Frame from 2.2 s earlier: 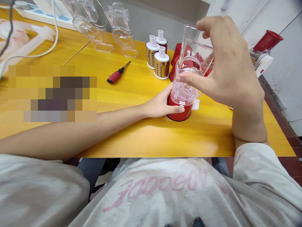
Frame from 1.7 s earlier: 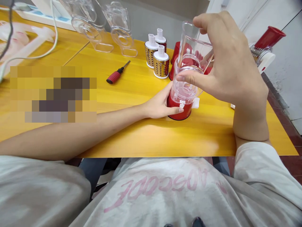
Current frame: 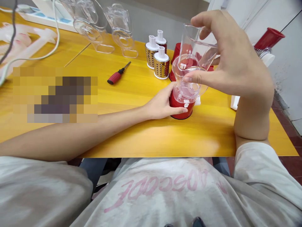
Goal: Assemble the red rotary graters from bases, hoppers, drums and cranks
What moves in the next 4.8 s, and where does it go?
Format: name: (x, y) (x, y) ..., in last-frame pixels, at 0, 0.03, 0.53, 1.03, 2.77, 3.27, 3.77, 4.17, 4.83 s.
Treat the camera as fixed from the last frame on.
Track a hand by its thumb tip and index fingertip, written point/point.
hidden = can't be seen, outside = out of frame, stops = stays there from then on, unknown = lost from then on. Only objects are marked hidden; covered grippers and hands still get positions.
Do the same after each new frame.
metal grating drum: (161, 66) (161, 66) (161, 66) (161, 66) (161, 66) (160, 64) (157, 62) (134, 60) (142, 79)
white crank with red handle: (235, 102) (235, 102) (235, 102) (235, 102) (235, 102) (233, 97) (225, 101) (240, 87) (227, 89)
left hand: (188, 112)/(186, 87) (188, 113)/(186, 87) (189, 112)/(184, 86) (189, 112)/(183, 87) (158, 59)/(137, 28) (162, 76)/(153, 61) (164, 76)/(149, 62) (116, 44)/(140, 63) (131, 66)/(140, 71)
right hand: (190, 81)/(182, 32) (191, 80)/(183, 32) (185, 81)/(183, 34) (186, 79)/(182, 35) (250, 70)/(257, 78) (226, 97)/(235, 100) (218, 103)/(222, 100) (228, 88)/(217, 85) (221, 83)/(212, 83)

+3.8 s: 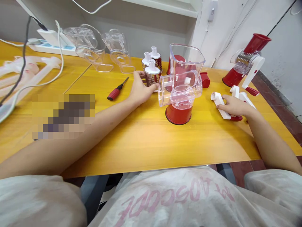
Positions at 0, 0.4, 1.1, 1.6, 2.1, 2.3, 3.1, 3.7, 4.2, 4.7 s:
metal grating drum: (152, 75) (129, 79) (138, 96) (153, 92) (169, 91) (173, 90) stops
white crank with red handle: (221, 106) (229, 96) (219, 97) (216, 98) (213, 99) (216, 98) (213, 106) (210, 108) stops
left hand: (161, 86)/(146, 75) (113, 66)/(137, 78) (128, 83)/(137, 86) (151, 107)/(137, 84) (159, 111)/(153, 77) (163, 110)/(152, 81) (161, 111)/(167, 107) (162, 107)/(163, 107) (161, 106)/(163, 108) (162, 104)/(162, 107)
right hand: (216, 107)/(220, 104) (222, 93)/(212, 91) (216, 88)/(208, 89) (216, 93)/(207, 91) (210, 105)/(199, 90) (209, 108)/(202, 89) (202, 121)/(200, 102) (199, 125)/(200, 108) stops

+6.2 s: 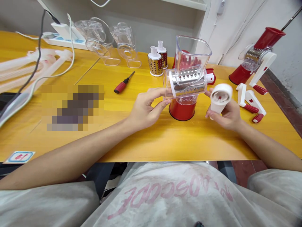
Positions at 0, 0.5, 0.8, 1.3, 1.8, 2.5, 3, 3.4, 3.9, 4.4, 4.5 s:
white crank with red handle: hidden (229, 85) (232, 87) (219, 98) (217, 99) (216, 100) (218, 91) (214, 89) (209, 89) (209, 98) (209, 100)
left hand: (173, 103)/(175, 95) (168, 100)/(171, 92) (168, 100)/(171, 93) (168, 100)/(170, 94) (168, 98)/(170, 93) (165, 97)/(167, 94) (165, 96)/(167, 93) (165, 95)/(167, 95) (166, 96)/(167, 94) stops

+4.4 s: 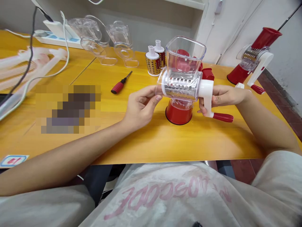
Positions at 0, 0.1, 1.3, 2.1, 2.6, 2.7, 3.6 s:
white crank with red handle: (208, 98) (208, 101) (211, 102) stops
left hand: (165, 96)/(168, 93) (165, 97)/(168, 94) (165, 100)/(166, 97) (173, 102)/(168, 100) (171, 99)/(167, 101) stops

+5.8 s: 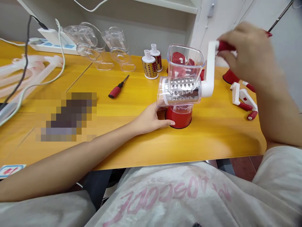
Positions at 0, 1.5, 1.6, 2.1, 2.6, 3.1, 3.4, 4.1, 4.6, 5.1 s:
red grater base: (179, 116) (179, 116) (179, 116) (180, 116) (179, 116) (179, 116) (179, 116) (179, 116) (183, 110) (214, 71)
clear plastic hopper: (183, 76) (183, 76) (183, 76) (183, 76) (183, 76) (183, 76) (183, 76) (183, 76) (195, 74) (238, 34)
metal grating drum: (182, 90) (181, 91) (181, 91) (181, 91) (181, 91) (181, 91) (181, 91) (181, 91) (193, 84) (233, 41)
white crank with red handle: (210, 68) (208, 99) (208, 99) (208, 99) (208, 99) (208, 99) (208, 99) (208, 99) (215, 99) (242, 69)
red food pusher: (204, 75) (204, 75) (204, 75) (205, 75) (237, 6) (198, 30) (191, 40) (185, 67) (206, 53) (259, 9)
left hand: (177, 127)/(177, 105) (178, 125)/(176, 105) (178, 125)/(176, 105) (176, 124)/(176, 105) (176, 125)/(176, 105) (176, 124)/(177, 106) (176, 124)/(178, 106) (176, 124)/(178, 105) (174, 120)/(172, 94) (172, 118)/(170, 94)
right hand: (233, 88)/(225, 92) (210, 105)/(215, 104) (212, 70)/(213, 72) (202, 82)/(203, 76) outside (198, 56)/(201, 38) (192, 59)/(175, 32) (190, 84)/(160, 46) (197, 72)/(186, 3) (243, 30)/outside

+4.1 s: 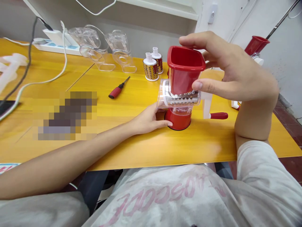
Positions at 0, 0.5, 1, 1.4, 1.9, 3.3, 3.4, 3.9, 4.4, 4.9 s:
red grater base: (178, 118) (184, 109) (213, 74) (214, 69) (216, 72) (215, 73) (215, 73) (215, 77) stops
clear plastic hopper: (182, 82) (195, 77) (236, 40) (229, 44) (225, 52) (225, 54) (225, 54) (226, 51) stops
metal grating drum: (181, 96) (193, 86) (232, 46) (227, 48) (225, 53) hidden hidden hidden hidden hidden
white crank with red handle: (207, 104) (214, 101) (240, 74) (228, 71) (224, 75) (227, 72) (227, 71) (223, 81) stops
red food pusher: (185, 69) (205, 57) (256, 17) (240, 30) (238, 37) (234, 37) stops
left hand: (175, 126)/(177, 107) (173, 121)/(172, 96) (171, 120)/(170, 95) (172, 120)/(172, 97) (172, 120)/(172, 99) (172, 120)/(173, 101) (171, 120)/(173, 100) (173, 120)/(174, 113) (163, 112)/(163, 97) (160, 104)/(157, 88)
right hand: (190, 86)/(162, 49) (196, 75)/(187, 10) (241, 37)/outside (233, 43)/(243, 24) (224, 44)/(241, 28) unknown

